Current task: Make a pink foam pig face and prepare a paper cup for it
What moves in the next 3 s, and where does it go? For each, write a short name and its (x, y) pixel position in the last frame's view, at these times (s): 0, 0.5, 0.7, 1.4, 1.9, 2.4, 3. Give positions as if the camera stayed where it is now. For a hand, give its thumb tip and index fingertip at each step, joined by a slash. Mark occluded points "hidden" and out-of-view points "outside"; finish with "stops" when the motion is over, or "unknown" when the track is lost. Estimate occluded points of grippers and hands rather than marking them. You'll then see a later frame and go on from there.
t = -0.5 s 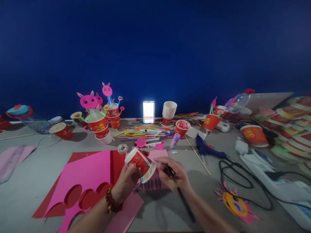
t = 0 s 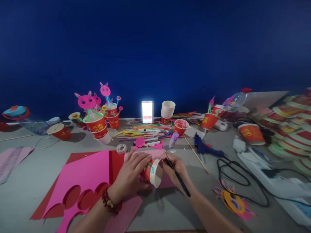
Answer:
red paper cup: (152, 172) (144, 163) stops
black scissors: (177, 175) (184, 177) (177, 182) (174, 177) (173, 178) (174, 188) (172, 185)
left hand: (152, 188)/(152, 159) (150, 175)/(144, 154) (152, 173)/(144, 152) (146, 169)/(139, 150) (145, 168)/(144, 170) (143, 164)/(145, 165) (144, 164)/(146, 165)
right hand: (158, 161)/(158, 165) (167, 160)/(157, 155) (159, 166)/(151, 158) (157, 163)/(150, 158) (157, 162)/(150, 158) (156, 171)/(151, 157) (154, 171)/(151, 168)

